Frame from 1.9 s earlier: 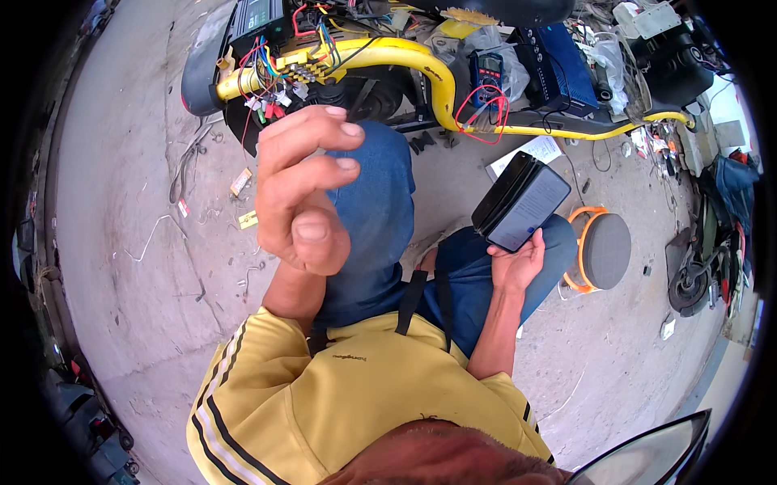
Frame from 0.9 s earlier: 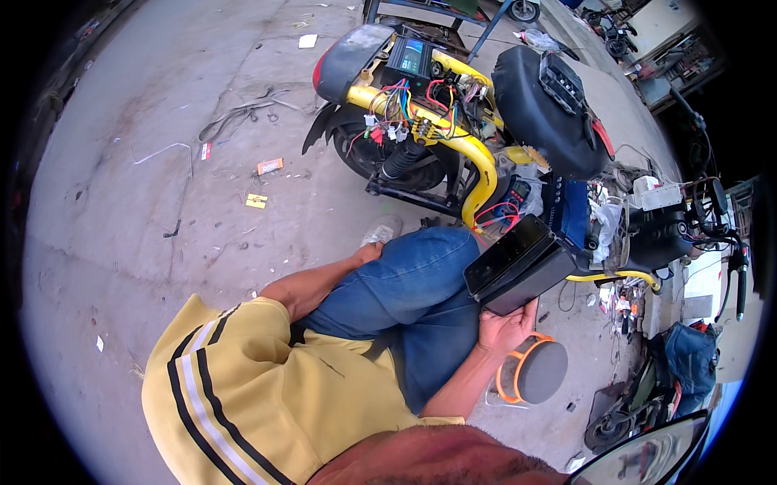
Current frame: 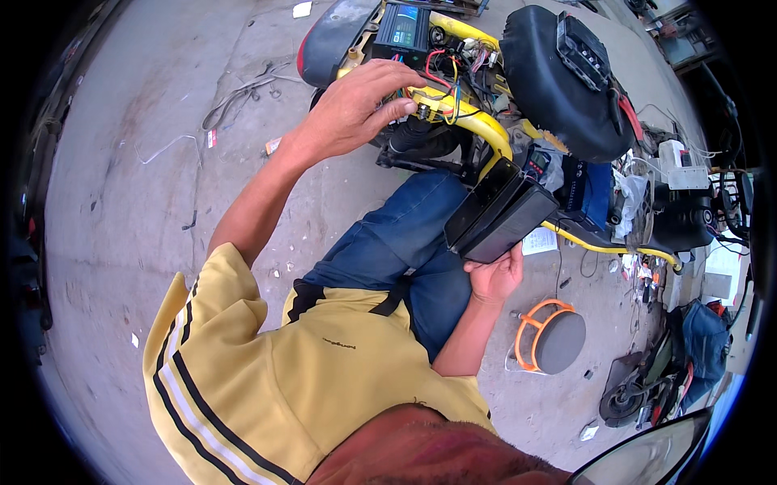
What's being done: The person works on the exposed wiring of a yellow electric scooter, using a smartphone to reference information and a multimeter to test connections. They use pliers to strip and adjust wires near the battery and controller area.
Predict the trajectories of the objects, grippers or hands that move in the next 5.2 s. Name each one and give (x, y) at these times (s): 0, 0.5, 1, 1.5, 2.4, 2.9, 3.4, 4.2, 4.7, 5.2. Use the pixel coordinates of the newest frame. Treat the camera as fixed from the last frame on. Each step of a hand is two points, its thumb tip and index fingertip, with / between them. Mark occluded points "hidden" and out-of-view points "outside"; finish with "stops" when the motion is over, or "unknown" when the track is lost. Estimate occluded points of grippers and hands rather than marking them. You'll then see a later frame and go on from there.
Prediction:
smartphone in black flip case: (504, 216) (502, 219) (505, 220) (510, 223) (531, 217) (574, 209) (578, 217) (576, 214) (576, 217) (582, 229)
left hand: (410, 106)/(417, 86) (411, 106)/(419, 97) (437, 37)/(443, 25) (442, 43)/(449, 39) (430, 39)/(438, 32) stops
right hand: (520, 247)/(511, 222) (520, 249)/(507, 222) (522, 246)/(511, 220) (525, 247)/(514, 222) (538, 245)/(525, 217) (577, 237)/(568, 209) (577, 243)/(571, 215) (576, 241)/(570, 214) (576, 243)/(570, 216) (579, 253)/(577, 227)

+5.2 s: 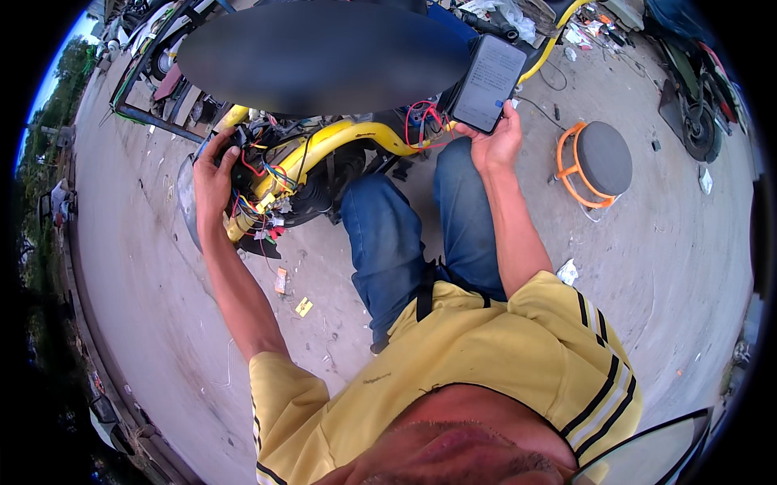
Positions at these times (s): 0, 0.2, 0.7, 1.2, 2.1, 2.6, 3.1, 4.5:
left hand: (235, 148)/(232, 131) (234, 149)/(232, 131) (234, 148)/(231, 131) (242, 162)/(236, 151) (416, 111)/(411, 97) (420, 101)/(418, 98) (424, 101)/(421, 99) (415, 104)/(400, 108)

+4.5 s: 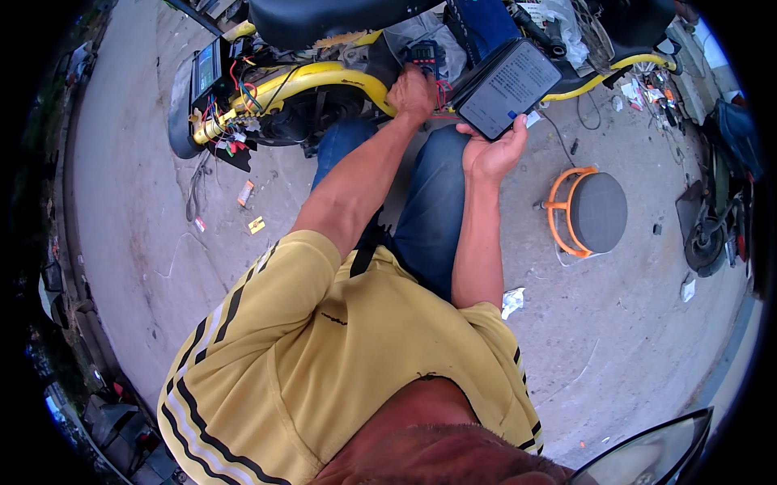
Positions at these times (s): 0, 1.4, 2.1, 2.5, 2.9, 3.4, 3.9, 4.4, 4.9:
smartphone in black flip case: (507, 90) (504, 103) (461, 74) (443, 66) (445, 73) (443, 75) (442, 65) stops
blue multimeter with test leads: (424, 61) (440, 70) hidden hidden hidden hidden hidden hidden hidden
left hand: (432, 74)/(417, 72) (438, 70)/(430, 66) (416, 86)/(411, 71) (412, 91)/(405, 60) (413, 104)/(403, 73) (405, 115)/(401, 81) (280, 146)/(282, 136) (205, 108)/(204, 98) (206, 109)/(205, 101)
right hand: (527, 117)/(507, 95) (529, 119)/(504, 96) (486, 70)/(466, 71) (464, 63)/(451, 63) (464, 69)/(464, 70) (465, 86)/(468, 82) (469, 143)/(483, 124) (452, 172)/(473, 146) (447, 180)/(466, 153)

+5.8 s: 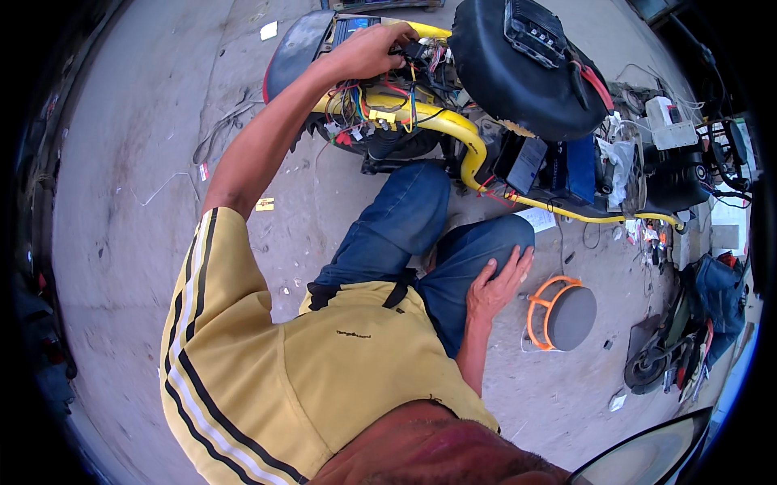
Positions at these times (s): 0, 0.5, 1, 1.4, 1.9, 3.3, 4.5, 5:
smartphone in black flip case: (526, 165) (526, 165) (526, 165) (526, 165) (526, 165) (526, 165) (526, 165) (481, 265)
blue tool box with lid: (578, 169) (578, 169) (578, 169) (578, 169) (578, 169) (588, 149) hidden hidden
left hand: (401, 59)/(413, 35) (392, 58)/(408, 37) (385, 54)/(402, 35) (391, 59)/(404, 38) (393, 63)/(408, 38) (377, 57)/(388, 34) (383, 58)/(389, 37) (370, 53)/(375, 25)

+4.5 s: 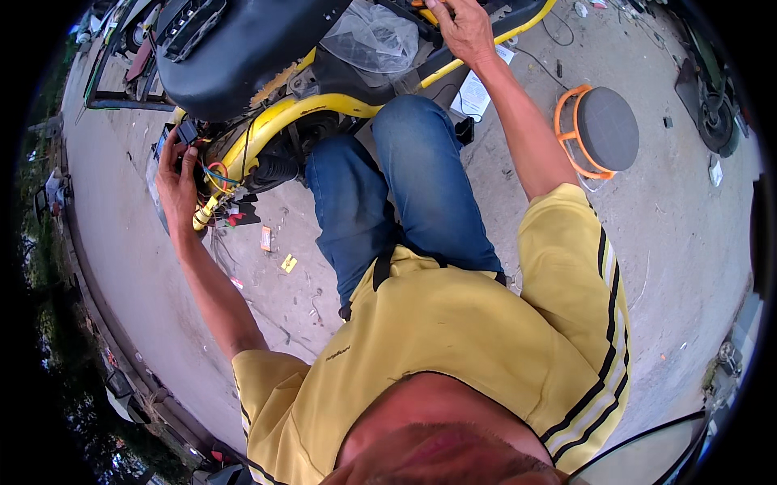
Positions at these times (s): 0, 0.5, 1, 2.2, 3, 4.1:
smartphone in black flip case: (464, 131) (485, 147) (479, 142) hidden (545, 188) (386, 167)
blue multimeter with test leads: hidden hidden hidden (384, 139) (372, 28) (369, 61)
left hand: (191, 147)/(179, 128) (178, 161)/(160, 143) (400, 192)/(394, 177) (401, 155)/(369, 145) (408, 45)/(352, 40) (387, 171)/(366, 140)
right hand: (433, 10)/outside (483, 168)/(498, 145) (489, 155)/(493, 146) (504, 242)/(509, 236) (546, 186)/(552, 178) (432, 147)/(409, 132)

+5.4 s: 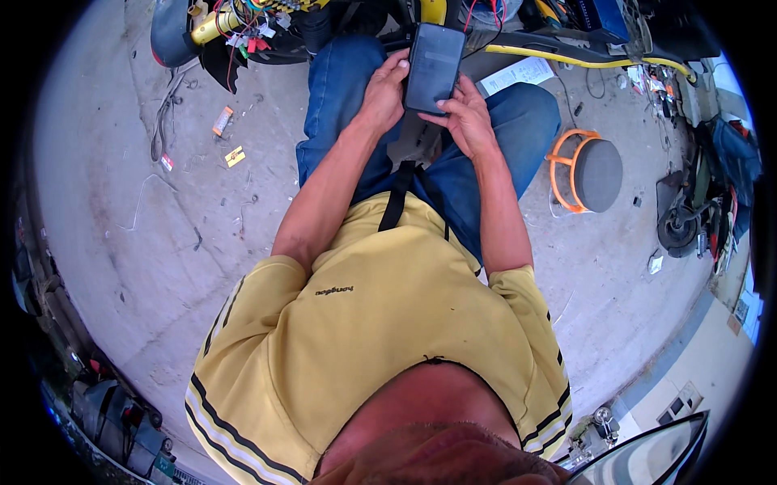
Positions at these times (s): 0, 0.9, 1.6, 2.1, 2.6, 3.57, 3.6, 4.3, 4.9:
right hand: (442, 102)/(444, 68) (440, 107)/(444, 72) (454, 85)/(448, 72) stops

